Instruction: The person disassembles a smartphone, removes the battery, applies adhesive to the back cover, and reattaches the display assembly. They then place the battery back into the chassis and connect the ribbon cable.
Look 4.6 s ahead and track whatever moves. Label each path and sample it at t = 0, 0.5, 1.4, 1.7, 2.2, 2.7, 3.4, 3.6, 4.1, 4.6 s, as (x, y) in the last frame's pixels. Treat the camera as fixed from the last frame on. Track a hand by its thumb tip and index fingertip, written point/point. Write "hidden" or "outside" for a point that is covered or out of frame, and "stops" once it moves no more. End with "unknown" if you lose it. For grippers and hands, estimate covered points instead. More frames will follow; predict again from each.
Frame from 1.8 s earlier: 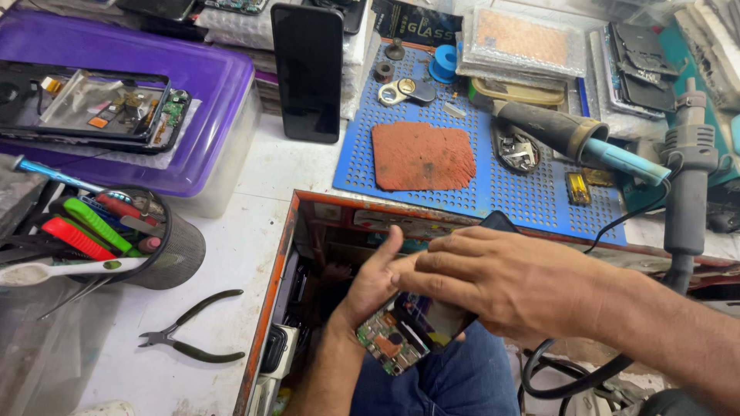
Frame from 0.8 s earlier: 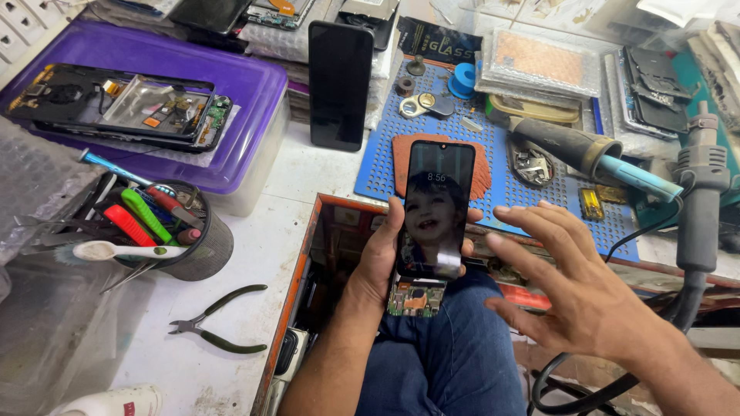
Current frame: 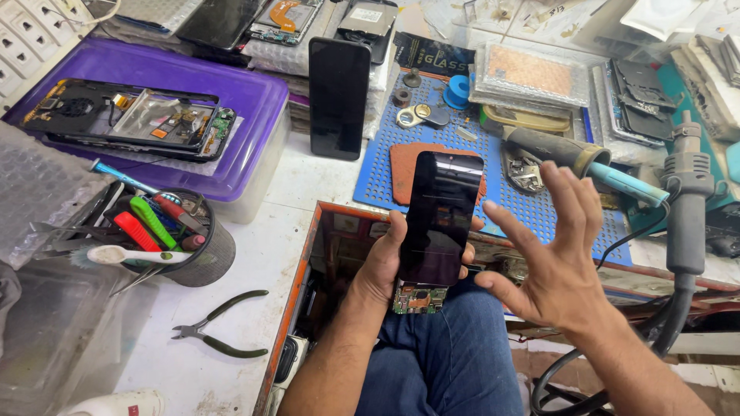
smartphone display panel: (439, 217) (440, 217) (446, 229) (442, 225) (437, 223) (438, 223) (433, 219) (433, 216) (450, 228) (465, 220)
left hand: (385, 216)/(470, 216) (386, 217)/(471, 223) (395, 230)/(474, 225) (391, 225)/(475, 226) (383, 229)/(466, 215) (389, 226)/(467, 224) (383, 235)/(467, 211) (383, 234)/(468, 210) (402, 248)/(479, 234) (414, 255)/(476, 237)
right hand: (478, 280)/(489, 206) (431, 328)/(435, 275) (453, 247)/(481, 178) (471, 294)/(492, 221) (420, 314)/(446, 248) (439, 313)/(470, 256) (400, 333)/(431, 275) (408, 338)/(441, 283) (403, 312)/(438, 248) (412, 273)/(450, 204)

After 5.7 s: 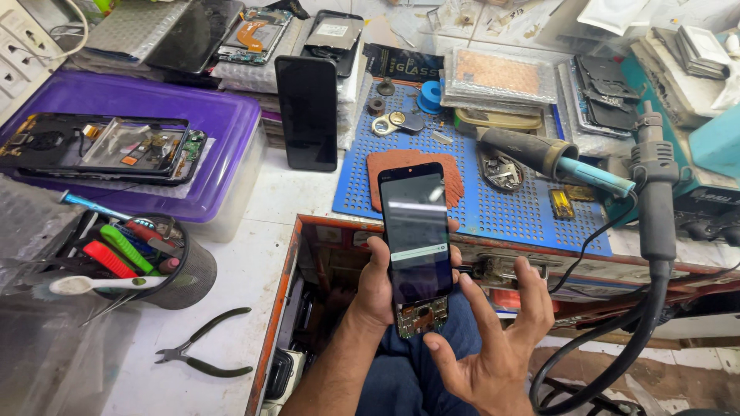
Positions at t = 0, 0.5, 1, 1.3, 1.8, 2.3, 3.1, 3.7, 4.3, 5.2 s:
smartphone display panel: (416, 233) (416, 233) (415, 229) (417, 227) (417, 228) (417, 228) (426, 237) (438, 245) (435, 246) (440, 254)
phone chassis with circuit board: (422, 317) (418, 319) (417, 315) (418, 315) (413, 318) (416, 316) (426, 328) (432, 338) (430, 340) (428, 349)
left hand: (367, 240)/(450, 227) (367, 238)/(451, 227) (365, 233)/(445, 220) (368, 231)/(450, 223) (371, 231)/(440, 218) (373, 230)/(445, 222) (383, 224)/(454, 230) (394, 231)/(469, 244) (391, 234)/(458, 236) (397, 246)/(463, 257)
right hand: (425, 333)/(464, 279) (482, 281)/(483, 212) (505, 303)/(493, 245) (474, 325)/(464, 267) (409, 347)/(412, 292) (446, 342)/(456, 278) (536, 239)/(501, 198) (484, 234)/(447, 214) (539, 241)/(498, 206) (469, 291)/(449, 246)

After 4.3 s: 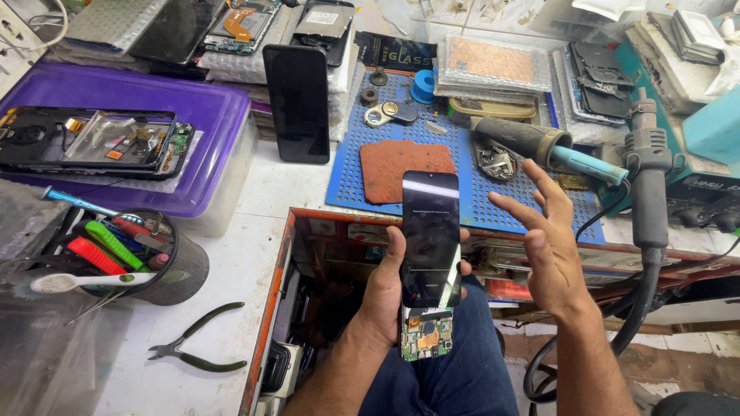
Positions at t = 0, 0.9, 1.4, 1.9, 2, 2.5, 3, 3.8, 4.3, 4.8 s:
smartphone display panel: (431, 238) (437, 246) (433, 246) (428, 244) (428, 245) (443, 265) (431, 251) (428, 252) stops
phone chassis with circuit board: (427, 333) (425, 342) (422, 341) (422, 340) (422, 341) (426, 354) (422, 342) (421, 342) (422, 342) (414, 355)
left hand: (387, 226)/(455, 227) (393, 239)/(459, 249) (386, 240)/(459, 247) (378, 244)/(461, 244) (379, 246)/(461, 245) (391, 264)/(477, 265) (382, 251)/(465, 247) (379, 255)/(456, 244) (376, 254)/(453, 242) (384, 263)/(445, 250)
right hand: (537, 232)/(495, 197) (466, 283)/(446, 238) (438, 361)/(427, 312) (456, 352)/(452, 297) (454, 351)/(453, 296) (491, 259)/(495, 193) (476, 319)/(474, 261) (435, 346)/(465, 278) (434, 346)/(463, 278) (398, 336)/(424, 260)

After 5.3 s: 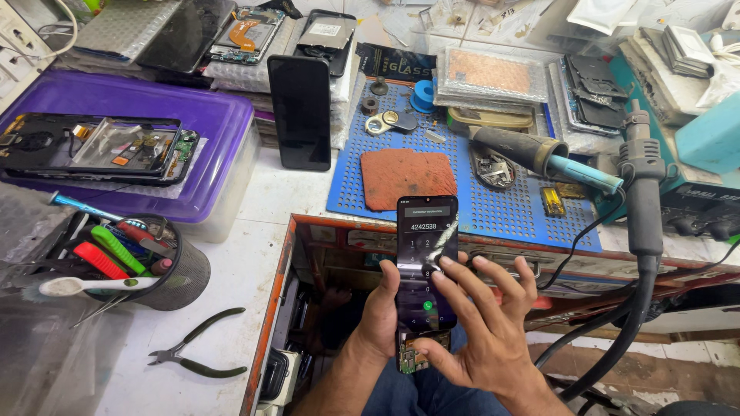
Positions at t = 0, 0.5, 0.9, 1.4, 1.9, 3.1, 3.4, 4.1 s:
phone chassis with circuit board: (416, 351) (414, 358) (423, 352) (418, 354) (422, 351) (426, 343) (421, 329) (415, 321)
left hand: (380, 266)/(451, 262) (381, 263)/(453, 258) (377, 257)/(457, 254) (378, 260)/(456, 256) (377, 263)/(455, 257) (426, 283)/(436, 245) (426, 277)/(426, 241) (396, 254)/(420, 240)
right hand: (412, 346)/(437, 276) (404, 347)/(431, 269) (431, 364)/(447, 302) (414, 383)/(423, 331) (426, 373)/(441, 323) (428, 326)/(452, 254) (439, 321)/(448, 254) (441, 338)/(452, 315)

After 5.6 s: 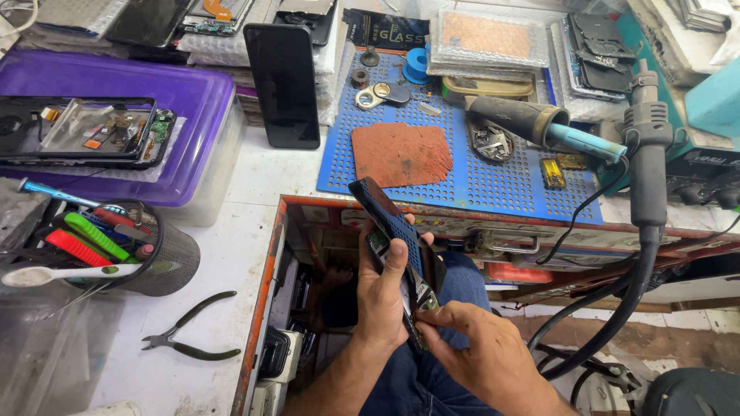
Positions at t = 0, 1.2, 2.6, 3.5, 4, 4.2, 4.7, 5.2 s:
smartphone display panel: (395, 233) (378, 222) (487, 27) (475, 33) stops
phone chassis with circuit board: (407, 295) (407, 300) (390, 294) (390, 280) (439, 291) (425, 290) (409, 279) (403, 278)
white and green phone battery: hidden hidden (391, 283) (386, 277) (436, 302) (424, 302) (410, 288) (407, 287)
left hand: (396, 244)/(392, 215) (397, 250)/(386, 218) (351, 245)/(363, 212) (299, 291)/(334, 222) (360, 257)/(452, 255) (374, 256)/(443, 251) (362, 259)/(426, 245) (361, 263)/(412, 241)
right hand: (423, 332)/(442, 312) (446, 325)/(473, 289) (480, 28)/(475, 31) (443, 301)/(436, 275) (469, 244)/(454, 224) (460, 245)/(459, 214) (446, 318)/(435, 294) (433, 334)/(424, 317)

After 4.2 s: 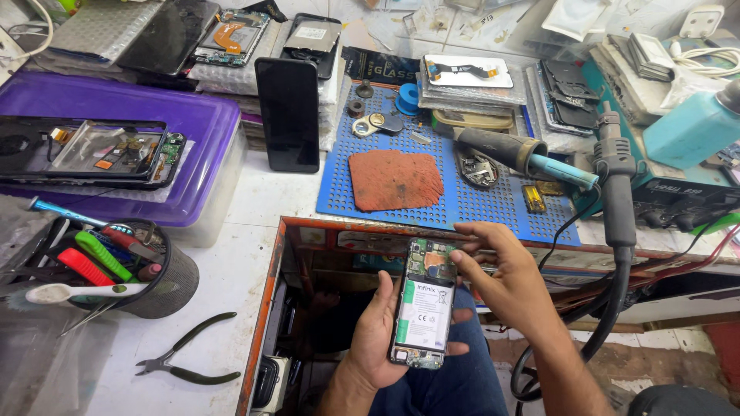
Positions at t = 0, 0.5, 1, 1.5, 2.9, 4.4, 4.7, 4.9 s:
phone chassis with circuit board: (424, 303) (409, 292) (403, 292) (405, 292) (428, 309) (390, 273) (401, 292) (432, 297)
white and green phone battery: (423, 314) (410, 301) (406, 301) (408, 301) (427, 325) (242, 253) stops
left hand: (377, 270)/(441, 266) (365, 273)/(424, 260) (364, 276)/(411, 256) (366, 277)/(412, 257) (394, 298)/(435, 276) (346, 276)/(405, 262) (361, 290)/(400, 257) (407, 303)/(395, 259)
right hand: (456, 260)/(455, 232) (444, 329)/(435, 305) (432, 344)/(424, 328) (437, 347)/(433, 330) (446, 316)/(452, 288) (344, 333)/(353, 294) (400, 345)/(413, 305) (455, 332)/(459, 307)

